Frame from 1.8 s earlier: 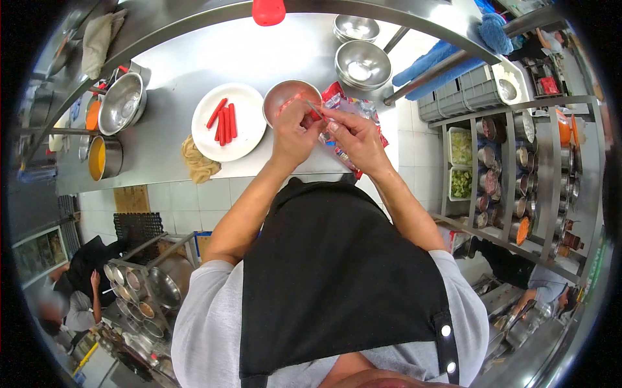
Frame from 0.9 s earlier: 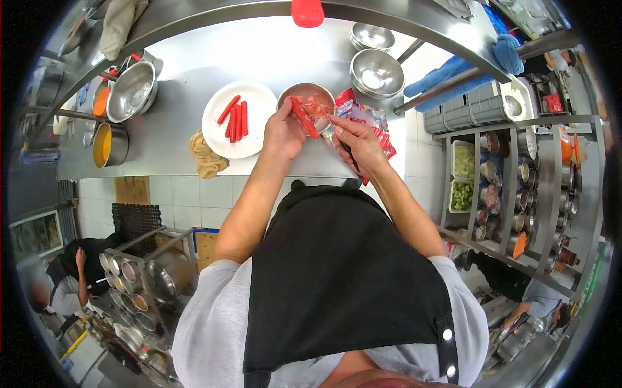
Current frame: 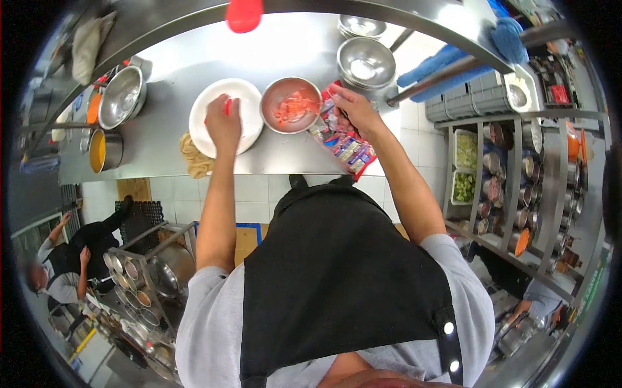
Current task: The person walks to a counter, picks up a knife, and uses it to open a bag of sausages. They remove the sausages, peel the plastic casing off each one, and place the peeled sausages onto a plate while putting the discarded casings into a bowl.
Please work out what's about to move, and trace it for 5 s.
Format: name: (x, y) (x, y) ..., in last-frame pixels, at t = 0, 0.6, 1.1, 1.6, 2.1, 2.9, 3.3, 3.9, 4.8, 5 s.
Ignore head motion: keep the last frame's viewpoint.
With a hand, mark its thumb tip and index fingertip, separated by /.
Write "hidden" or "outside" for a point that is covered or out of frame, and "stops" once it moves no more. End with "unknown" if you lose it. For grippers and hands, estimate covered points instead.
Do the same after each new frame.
small black-handled knife: (342, 111) (379, 132) (349, 106) (313, 109) (310, 108) (318, 116) (313, 130) (319, 110) (387, 124) (391, 121)
red printed plastic sausage bag: (344, 136) (364, 130) (347, 130) (347, 130) (347, 130) (347, 130) (347, 130) (347, 130) (360, 133) (362, 133)
red sausage: hidden hidden (340, 111) (314, 113) (310, 112) (283, 125) (282, 102) (205, 116) (204, 130) (204, 130)
left hand: (235, 100)/(228, 97) (350, 123)/(340, 116) (347, 115)/(344, 109) (319, 118)/(313, 111) (316, 116)/(307, 112) (273, 103)/(286, 96) (254, 95)/(263, 93) (211, 107)/(200, 108) (335, 119)/(330, 113) (334, 117)/(330, 113)
right hand: (336, 99)/(331, 88) (380, 123)/(372, 119) (357, 120)/(348, 105) (327, 126)/(319, 108) (322, 123)/(314, 110) (320, 115)/(312, 109) (309, 122)/(301, 116) (313, 102)/(309, 93) (392, 124)/(383, 121) (396, 122)/(386, 119)

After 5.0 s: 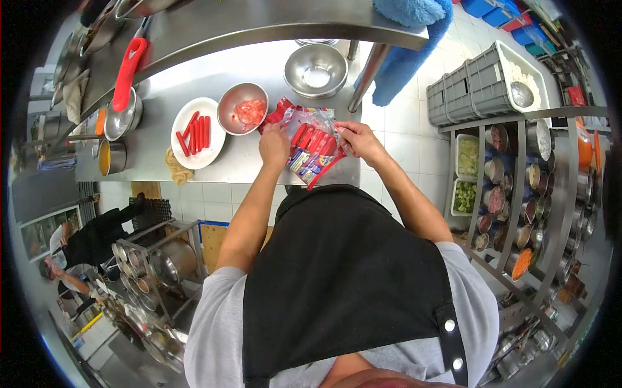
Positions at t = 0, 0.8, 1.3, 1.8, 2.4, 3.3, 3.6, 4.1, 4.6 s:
small black-handled knife: (337, 130) (291, 116) (226, 126) (220, 124) (227, 133) (251, 132) (251, 129) (244, 133) (262, 114)
red printed plastic sausage bag: (310, 144) (293, 143) (268, 143) stops
red sausage: hidden (281, 125) (239, 125) (223, 127) (203, 135) (251, 136) (236, 139) (221, 111) (177, 131)
left hand: (284, 129)/(282, 125) (288, 129)/(283, 121) (236, 130)/(229, 122) (223, 134)/(222, 124) (187, 122)/(198, 117) (235, 126)/(250, 127) (226, 122)/(230, 122) (196, 111)/(206, 108) (161, 125)/(170, 124)
right hand: (340, 130)/(334, 127) (295, 131)/(292, 121) (232, 138)/(229, 124) (226, 137)/(221, 126) (223, 128)/(219, 119) (245, 119)/(242, 116) (246, 117)/(245, 114) (240, 128)/(238, 121) (255, 104)/(254, 97)

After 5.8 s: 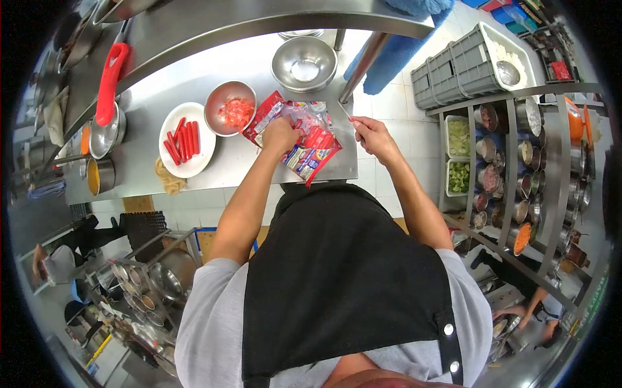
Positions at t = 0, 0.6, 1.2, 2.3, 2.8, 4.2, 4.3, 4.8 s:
small black-handled knife: (350, 118) (259, 112) (215, 128) (205, 123) (198, 127) (215, 127) (214, 133) (215, 143)
red printed plastic sausage bag: (303, 138) (277, 143) stops
red sausage: (296, 125) (260, 113) (220, 132) (205, 124) (205, 137) (194, 143) (188, 144) (200, 140)
left hand: (300, 133)/(290, 126) (266, 119)/(259, 114) (224, 128)/(213, 124) (206, 127)/(195, 121) (199, 133)/(199, 120) (179, 128)/(190, 120) (174, 129)/(183, 122) (185, 120)/(192, 122)
right hand: (355, 123)/(349, 120) (268, 130)/(261, 113) (225, 137)/(218, 122) (210, 129)/(204, 115) (204, 132)/(199, 121) (214, 124)/(209, 120) (211, 127)/(206, 124) (213, 139)/(211, 138)

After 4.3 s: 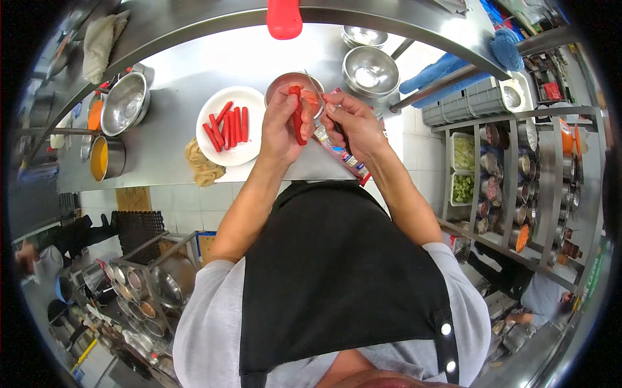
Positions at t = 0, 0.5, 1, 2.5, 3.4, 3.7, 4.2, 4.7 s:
small black-handled knife: (329, 112) (314, 124) (310, 130) (380, 114) (370, 119) (338, 112) (323, 110) (323, 110)
red printed plastic sausage bag: (348, 140) (348, 140) (348, 140) (359, 137) (360, 136) (352, 137) stops
red sausage: (297, 115) (289, 119) (276, 106) (233, 130) stops
left hand: (289, 95)/(302, 91) (275, 94)/(288, 97) (250, 100)/(262, 96) (354, 132)/(349, 127) (325, 121)/(314, 119) (332, 122)/(325, 114) (319, 114)/(315, 107) (313, 116)/(318, 102)
right hand: (330, 105)/(320, 100) (314, 119)/(308, 118) (309, 123)/(303, 122) (382, 112)/(375, 111) (375, 123)/(368, 118) (346, 125)/(336, 109) (332, 123)/(321, 106) (333, 122)/(320, 104)

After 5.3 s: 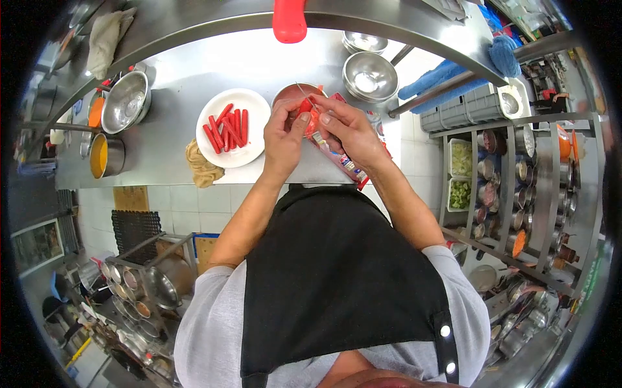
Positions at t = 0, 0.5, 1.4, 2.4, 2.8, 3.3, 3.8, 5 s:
small black-handled knife: (316, 105) (323, 115) (318, 112) (318, 113) (304, 109) (328, 115) (321, 116) (299, 111)
red sausage: (304, 109) (297, 124) (293, 119) (300, 109) (298, 109) (298, 112) (289, 112) (291, 112)
left hand: (305, 113)/(305, 101) (286, 105)/(299, 100) (300, 123)/(295, 110) (305, 114)/(297, 97) (303, 115)/(295, 104) (298, 112)/(290, 93) (285, 110)/(280, 98) (294, 119)/(290, 103)
right hand: (323, 115)/(313, 98) (326, 116)/(313, 102) (316, 117)/(312, 103) (318, 114)/(308, 102) (311, 117)/(302, 100) (326, 112)/(318, 98) (320, 116)/(312, 104) (306, 119)/(295, 108)

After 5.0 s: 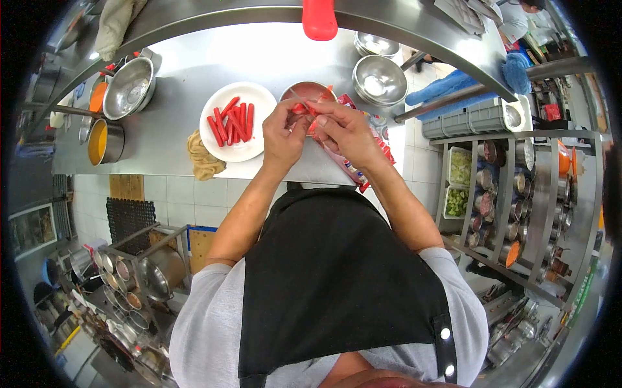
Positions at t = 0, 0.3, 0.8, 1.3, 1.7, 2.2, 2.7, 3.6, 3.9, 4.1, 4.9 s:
small black-handled knife: (312, 110) (321, 112) (324, 124) (332, 114) (339, 110) (409, 146) (401, 146) (386, 140) (380, 133) (382, 134) (347, 125)
red printed plastic sausage bag: (360, 140) (360, 140) (360, 140) (360, 140) (360, 140) (360, 140) (366, 145) (367, 144) (364, 140) (365, 147) (374, 149)
red sausage: (301, 110) (301, 119) (288, 104) (218, 113) (226, 128) stops
red sausage: hidden hidden hidden hidden hidden hidden hidden hidden (367, 140) (357, 137) (345, 129)
left hand: (305, 117)/(303, 101) (290, 104)/(302, 94) (264, 95)/(278, 95) (228, 112)/(225, 119) (311, 125)/(314, 117) (349, 123)/(344, 117) (380, 148)/(370, 138) (382, 156)/(363, 141) (378, 147)/(362, 137) (364, 143)/(354, 138) (351, 129)/(347, 121)
right hand: (319, 119)/(308, 107) (323, 112)/(313, 103) (323, 124)/(315, 114) (331, 109)/(326, 103) (337, 107)/(333, 96) (409, 153)/(404, 145) (400, 151)/(395, 144) (381, 148)/(383, 152) (375, 142)/(377, 143) (378, 143)/(380, 139) (360, 135)/(350, 122)

